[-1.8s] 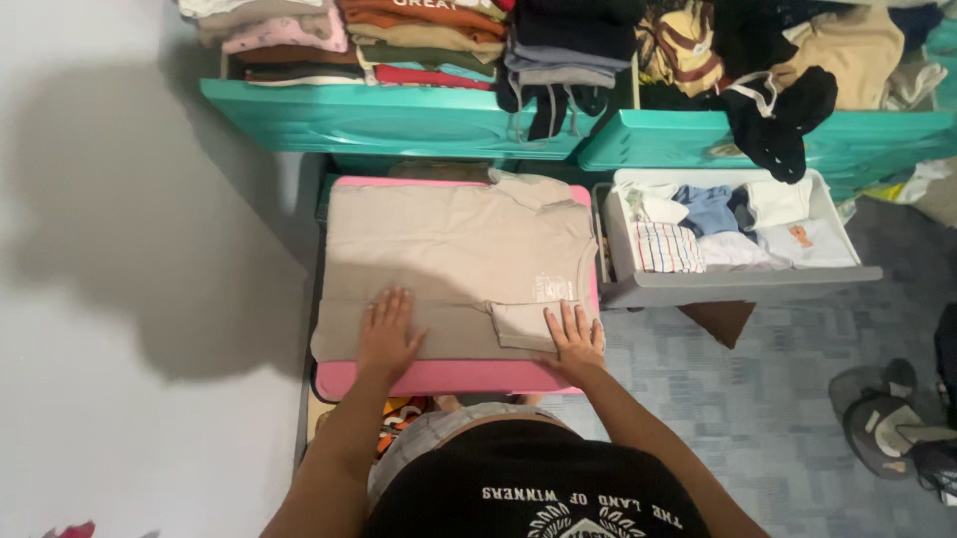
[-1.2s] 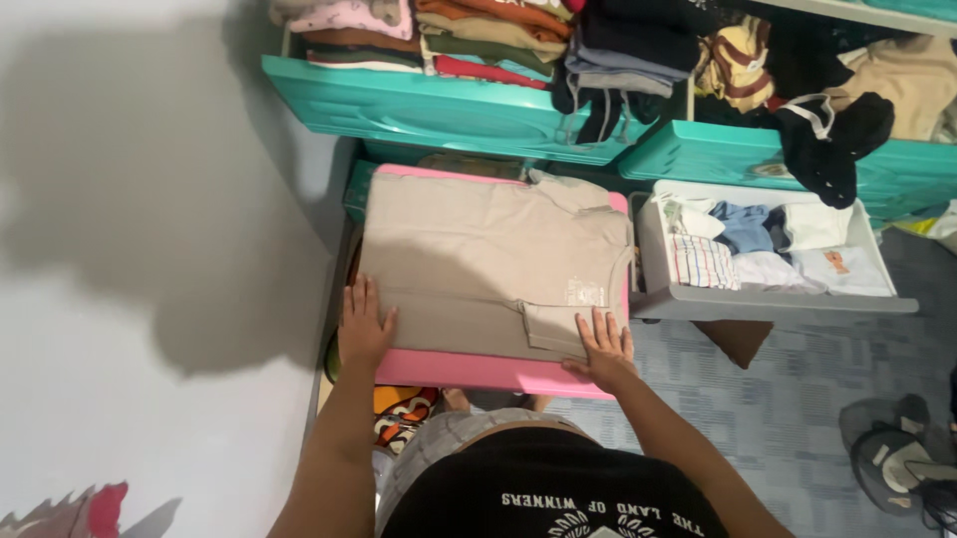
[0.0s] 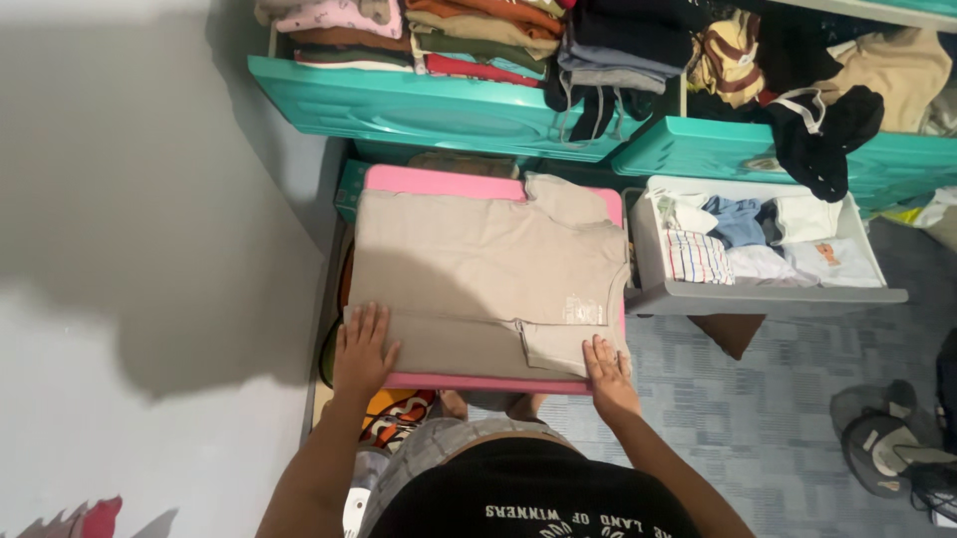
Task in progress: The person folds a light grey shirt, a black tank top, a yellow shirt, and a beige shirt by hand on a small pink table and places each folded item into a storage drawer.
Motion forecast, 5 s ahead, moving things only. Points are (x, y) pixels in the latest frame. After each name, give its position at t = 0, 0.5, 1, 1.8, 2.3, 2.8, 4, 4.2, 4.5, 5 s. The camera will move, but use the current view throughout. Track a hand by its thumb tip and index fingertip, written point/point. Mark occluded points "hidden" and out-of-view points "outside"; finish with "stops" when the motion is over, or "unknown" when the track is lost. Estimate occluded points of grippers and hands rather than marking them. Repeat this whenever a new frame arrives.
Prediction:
light grey-beige T-shirt: (486, 284) (487, 289) (488, 294) (484, 290) (475, 315) (483, 322) (488, 315) (481, 320) (485, 319) (486, 313)
left hand: (396, 343)/(383, 307) (399, 338)/(384, 304) (419, 253)/(414, 220) (386, 223)/(387, 215) (354, 278)/(361, 272) (385, 298)/(382, 271) (531, 340)/(538, 325) (529, 353)/(532, 337) (459, 319)/(452, 298) (371, 277)/(362, 256)
right hand: (599, 374)/(588, 339) (583, 371)/(589, 343) (588, 273)/(592, 257) (582, 222)/(586, 216) (576, 322)/(582, 316) (584, 331)/(581, 308) (581, 357)/(582, 333) (596, 342)/(585, 328) (596, 333)/(588, 321) (590, 334)/(583, 319)

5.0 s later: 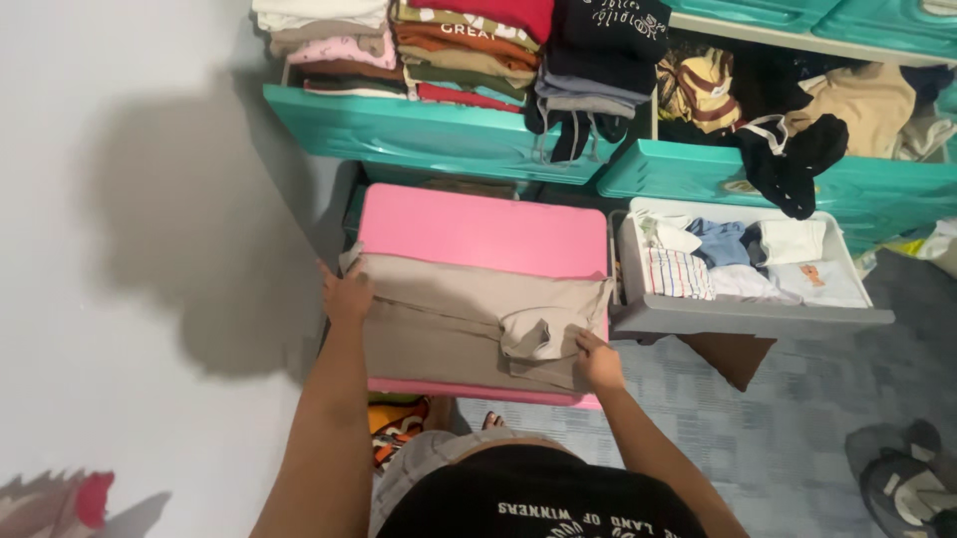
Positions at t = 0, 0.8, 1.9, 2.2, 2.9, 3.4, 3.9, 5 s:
light grey-beige T-shirt: (478, 321) (469, 329) (468, 332) (467, 330) (480, 336) (485, 336) (443, 331) (458, 332)
left hand: (371, 283)/(364, 263) (332, 301)/(326, 291) (318, 296)/(292, 279) (465, 317)/(473, 306) (449, 309)/(433, 275) (378, 288)/(351, 273) (310, 299)/(278, 299) (511, 310)/(505, 303)
right hand: (581, 344)/(574, 330) (566, 331)/(585, 313) (598, 322)/(598, 310) (505, 308)/(499, 295) (577, 327)/(594, 300) (588, 324)/(605, 299) (554, 351)/(555, 335) (573, 306)/(577, 312)

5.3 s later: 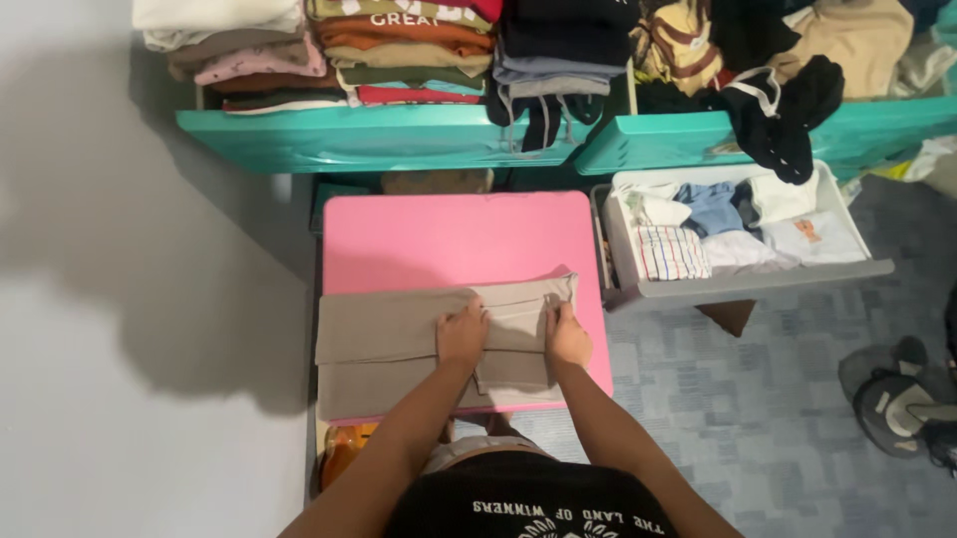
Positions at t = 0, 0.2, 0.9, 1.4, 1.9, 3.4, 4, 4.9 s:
light grey-beige T-shirt: (441, 347) (444, 344) (455, 342) (461, 335) (444, 335) (485, 334) (490, 332) (514, 332)
left hand: (487, 316)/(478, 307) (489, 325)/(484, 303) (414, 356)/(398, 320) (317, 326)/(331, 336) (294, 339)/(288, 340) (398, 373)/(366, 328) (392, 355)/(387, 338) (497, 397)/(485, 319)
right hand: (549, 313)/(559, 312) (547, 310)/(553, 289) (529, 337)/(528, 303) (541, 330)/(543, 296) (527, 310)/(520, 290) (413, 377)/(398, 328) (426, 335)/(423, 328) (519, 336)/(531, 303)

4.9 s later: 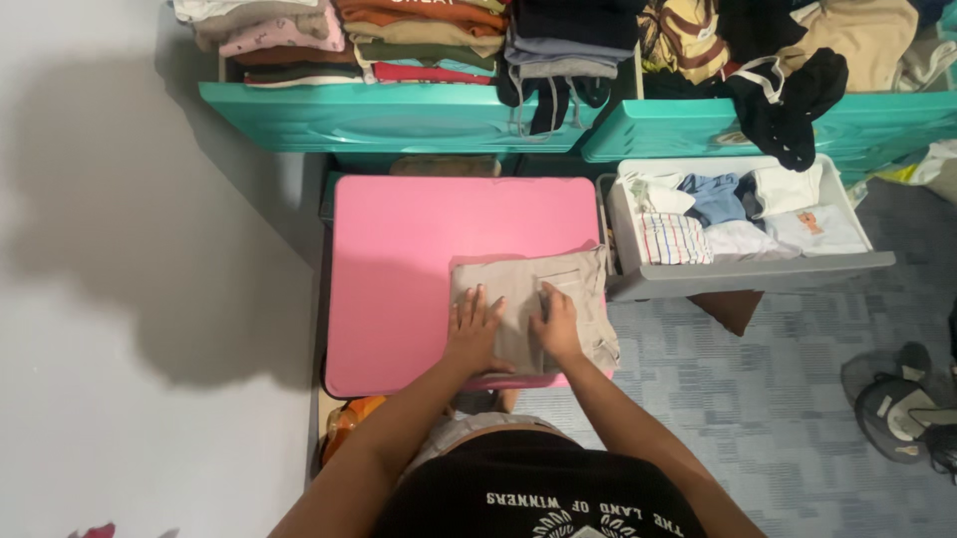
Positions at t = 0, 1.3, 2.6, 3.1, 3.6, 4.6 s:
light grey-beige T-shirt: (529, 311) (529, 309) (559, 289) (554, 292) (542, 304) (527, 316)
left hand: (513, 374)/(501, 298) (464, 335)/(452, 325) (564, 356)/(552, 292) (521, 268)/(506, 251) (487, 301)/(475, 292) (483, 318)/(463, 293)
right hand: (535, 315)/(547, 282) (529, 358)/(527, 333) (589, 299)/(588, 294) (560, 321)/(557, 319) (586, 284)/(595, 272) (564, 326)/(587, 296)

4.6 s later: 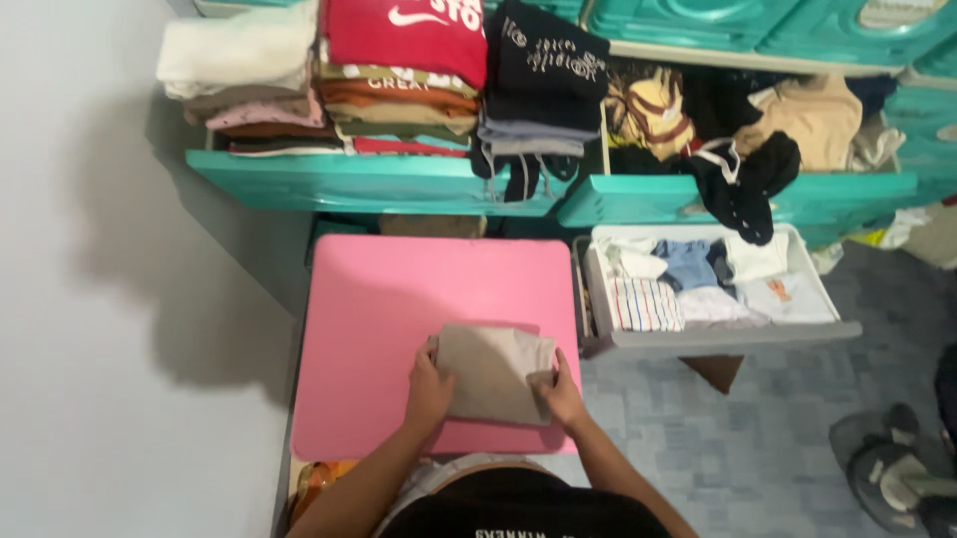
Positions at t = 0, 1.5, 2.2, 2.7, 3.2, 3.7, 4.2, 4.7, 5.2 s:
light grey-beige T-shirt: (493, 372) (425, 10) outside stops
black garment with white trim: (745, 182) (745, 182) (745, 182) (745, 182) (745, 182) (778, 176) (711, 203) (591, 247) (466, 279)
left hand: (451, 372)/(432, 347) (363, 59)/(365, 35) (389, 196)/(391, 192) (470, 330)/(477, 322) (566, 320)/(570, 314) (619, 313)/(621, 308) (619, 266)/(604, 238) (510, 236)/(501, 226) (389, 213)/(377, 206)
right hand: (533, 382)/(557, 352) (469, 70)/(483, 35) (486, 190)/(483, 188) (528, 341)/(525, 334) (656, 293)/(651, 291) (764, 206)/(762, 203) (689, 285)/(690, 273) (645, 272)/(645, 252) (539, 204)/(558, 190)

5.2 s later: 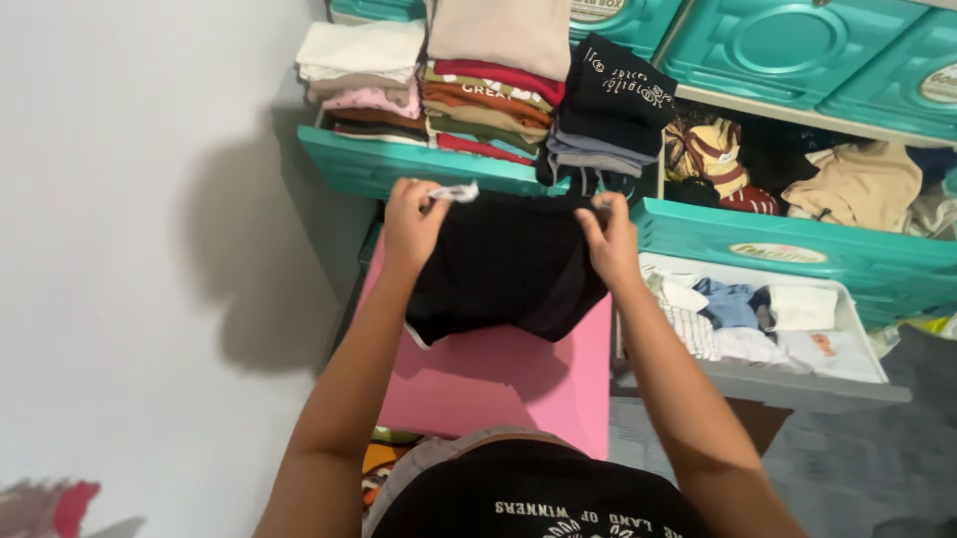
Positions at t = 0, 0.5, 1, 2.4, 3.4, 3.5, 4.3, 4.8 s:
black garment with white trim: (505, 266) (478, 243) (470, 333) (492, 331) (495, 319) (497, 322) (503, 335) (495, 343)
left hand: (448, 199)/(439, 191) (417, 259)/(410, 235) (416, 381)/(405, 383) (441, 363)/(435, 325) (427, 338)/(447, 322) (439, 340)/(461, 328) (462, 348)/(453, 351) (464, 344)/(454, 341)
right hand: (579, 212)/(598, 202) (549, 307)/(561, 280) (520, 417)/(517, 402) (552, 362)/(566, 364) (500, 395)/(482, 376) (490, 407)/(473, 387) (561, 333)/(557, 332) (531, 344)/(548, 330)

